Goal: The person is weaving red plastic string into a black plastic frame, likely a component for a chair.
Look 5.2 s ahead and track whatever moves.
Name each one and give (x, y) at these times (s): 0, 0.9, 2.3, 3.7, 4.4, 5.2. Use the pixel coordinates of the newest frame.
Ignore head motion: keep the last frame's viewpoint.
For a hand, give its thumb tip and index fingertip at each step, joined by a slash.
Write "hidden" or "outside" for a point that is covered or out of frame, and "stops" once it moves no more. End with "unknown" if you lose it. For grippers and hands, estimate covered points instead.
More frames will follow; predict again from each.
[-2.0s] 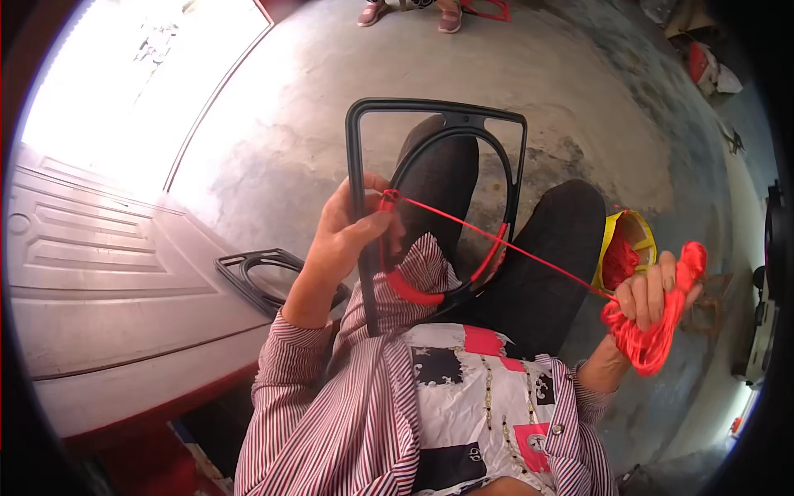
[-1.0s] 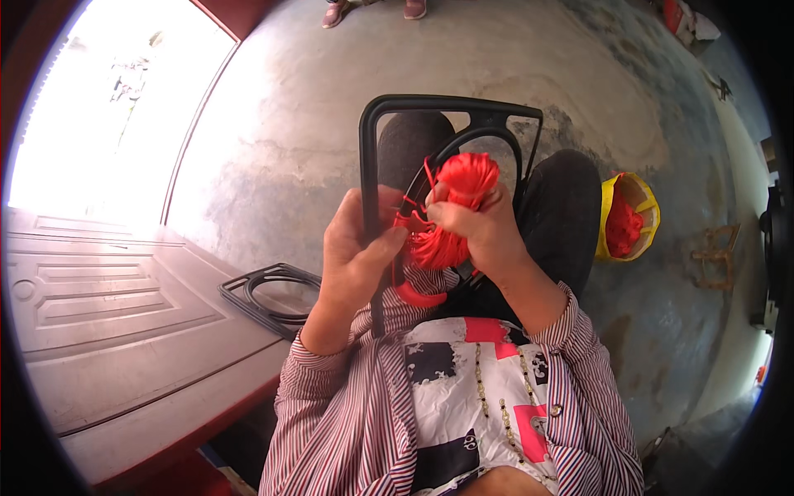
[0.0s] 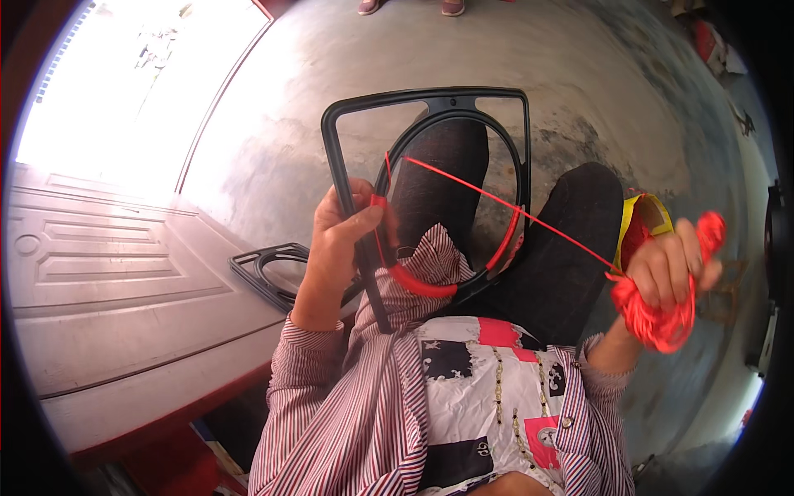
black plastic frame with oval ring: (437, 198) (436, 197) (455, 199) (503, 213) (455, 196) (524, 217)
bundle of red plastic string: (667, 290) (612, 230) (657, 297) (479, 177) (636, 272) (496, 219)
left hand: (378, 208)/(371, 195) (381, 215)/(375, 205) (405, 219)/(408, 207) (441, 261)/(456, 231) (410, 207)/(410, 187) (465, 270)/(492, 214)
right hand: (717, 267)/(695, 269) (633, 207)/(626, 197) (706, 294)/(675, 290) (525, 159)/(500, 152) (668, 248)/(636, 241) (499, 169)/(477, 171)

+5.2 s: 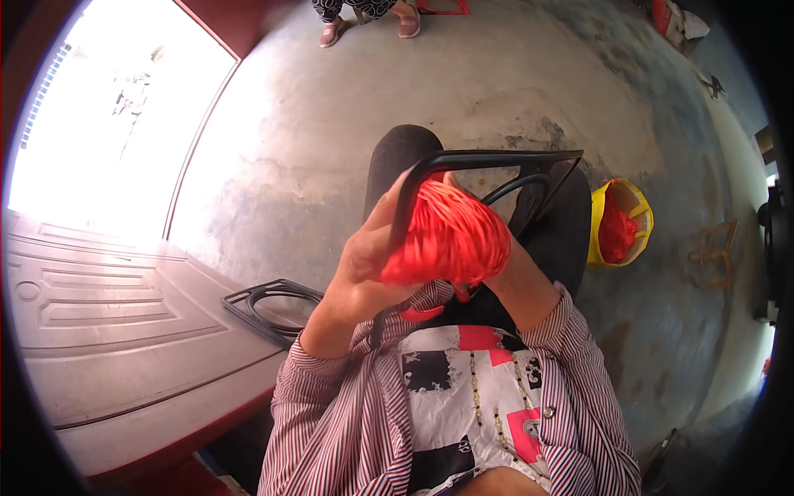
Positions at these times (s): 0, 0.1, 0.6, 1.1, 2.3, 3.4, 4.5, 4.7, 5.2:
black plastic frame with oval ring: (469, 228) (468, 225) (412, 217) (425, 217) (429, 220) (454, 229) (455, 223) (465, 229) (444, 221)
bundle of red plastic string: (447, 233) (449, 221) (587, 284) (473, 226) (548, 280) (431, 197) (437, 223) (445, 224) (497, 239)
left hand: (419, 284)/(439, 230) (429, 275)/(429, 255) (374, 231)/(374, 217) (382, 242)/(386, 230) (387, 239)/(388, 213) (412, 281)/(428, 241) (409, 255)/(425, 206) (414, 274)/(436, 222) (404, 255)/(407, 228)
right hand: (447, 186)/(427, 191) (456, 171)/(433, 175) (651, 262)/(599, 273) (491, 216)/(467, 178) (590, 284)/(544, 270) (472, 179)/(454, 175) (446, 200)/(442, 183) (462, 179)/(442, 184) (525, 217)/(496, 200)

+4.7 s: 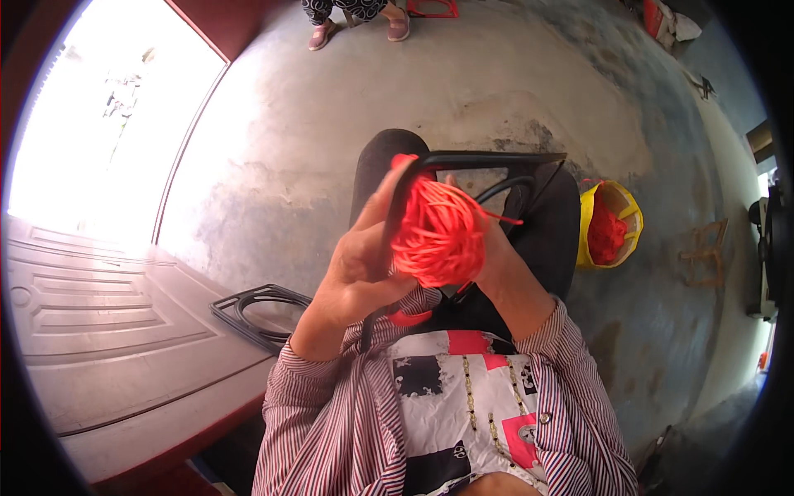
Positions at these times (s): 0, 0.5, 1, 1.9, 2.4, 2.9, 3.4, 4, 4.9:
black plastic frame with oval ring: (457, 233) (435, 225) (407, 226) (438, 228) (447, 231) (389, 224) (400, 223) (460, 247) (381, 227)
bundle of red plastic string: (437, 228) (489, 243) (584, 187) (422, 220) (417, 187) (617, 353) (514, 219) (438, 273) (615, 296)
left hand: (405, 279)/(427, 226) (395, 259)/(398, 232) (362, 242)/(365, 219) (391, 265)/(402, 234) (405, 268)/(399, 234) (345, 235)/(348, 200) (317, 224)/(357, 218) (373, 246)/(415, 229) (322, 226)/(332, 208)
right hand: (453, 182)/(433, 188) (517, 221)/(488, 204) (619, 170)/(594, 155) (436, 193)/(426, 189) (460, 168)/(436, 163) (645, 351)/(609, 352) (542, 209)/(518, 180) (443, 209)/(415, 218) (653, 245)/(629, 258)

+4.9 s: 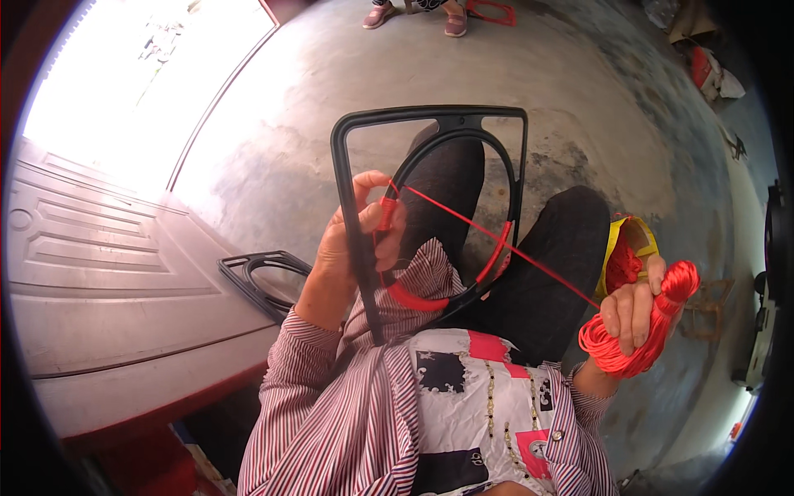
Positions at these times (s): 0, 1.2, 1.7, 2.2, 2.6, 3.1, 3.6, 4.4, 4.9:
black plastic frame with oval ring: (434, 213) (521, 241) (449, 214) (486, 218) (518, 240) (481, 218) (457, 208) (523, 238) (464, 214)
bundle of red plastic string: (640, 325) (506, 228) (617, 317) (500, 241) (488, 258) (571, 265) (525, 219) (510, 222) (582, 286)
left hand: (375, 199)/(385, 183) (444, 222)/(484, 235) (399, 203)/(407, 185) (421, 195)/(457, 206) (441, 228)/(479, 226) (414, 196)/(448, 201) (408, 195)/(419, 190) (440, 197)/(480, 217) (414, 201)/(420, 176)
right hand: (681, 284)/(660, 291) (536, 179)/(501, 169) (685, 297)/(643, 292) (511, 211)/(504, 171) (523, 212)/(488, 201) (614, 233)/(576, 196) (561, 212)/(541, 185) (536, 189)/(515, 173) (645, 271)/(589, 246)

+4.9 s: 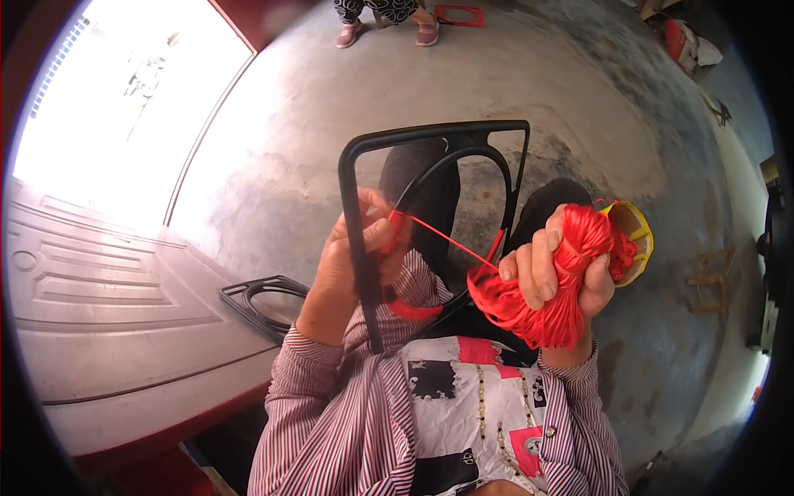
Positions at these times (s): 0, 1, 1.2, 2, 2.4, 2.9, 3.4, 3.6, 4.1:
black plastic frame with oval ring: (434, 226) (494, 246) (482, 237) (431, 229) (473, 225) (503, 252) (424, 224) (412, 229) (408, 226)
bundle of red plastic string: (553, 283) (476, 255) (470, 205) (603, 220) (467, 225) (483, 266) (602, 283) (629, 333) (615, 356)
left hand: (384, 219)/(389, 195) (420, 216)/(459, 220) (403, 219)/(456, 246) (377, 220)/(396, 232) (424, 200)/(449, 218) (447, 209)/(480, 212) (357, 211)/(385, 225) (353, 214)/(367, 204) (353, 215)/(358, 198)
right hand: (618, 259)/(556, 242) (489, 223)/(449, 205) (518, 214)/(499, 192) (626, 192)/(612, 178) (467, 212)/(464, 181) (498, 225)/(448, 222) (652, 256)/(620, 259) (692, 305)/(653, 308) (662, 329)/(622, 330)

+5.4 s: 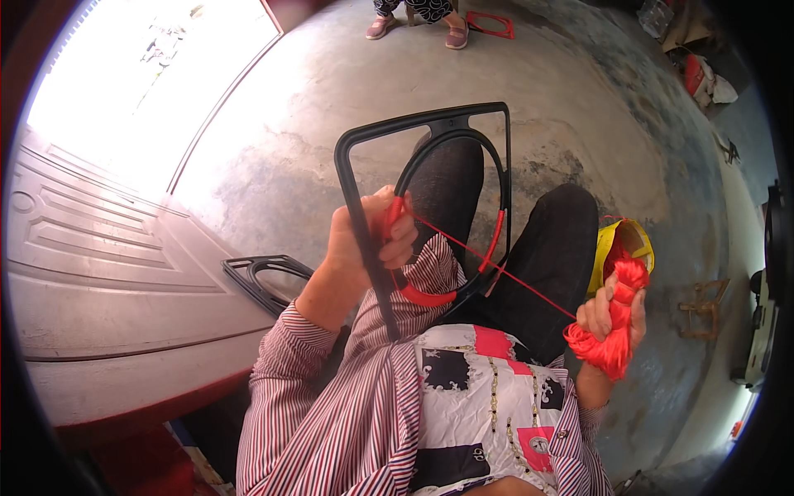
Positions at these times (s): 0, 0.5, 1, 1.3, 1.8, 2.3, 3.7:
black plastic frame with oval ring: (434, 211) (485, 211) (522, 233) (513, 220) (430, 204) (446, 199) (447, 203)
bundle of red plastic string: (610, 322) (509, 250) (495, 266) (484, 187) (645, 317) (554, 232) (611, 283)
left hand: (383, 185)/(410, 201) (426, 195)/(454, 208) (462, 220)/(494, 218) (421, 184)/(486, 215) (385, 190)/(395, 175) (400, 187)/(407, 187) (404, 202)/(403, 174)
right hand: (645, 288)/(612, 289) (524, 255)/(510, 203) (502, 214)/(465, 216) (533, 193)/(506, 174) (690, 289)/(657, 301) (576, 231)/(556, 194) (650, 246)/(619, 249)

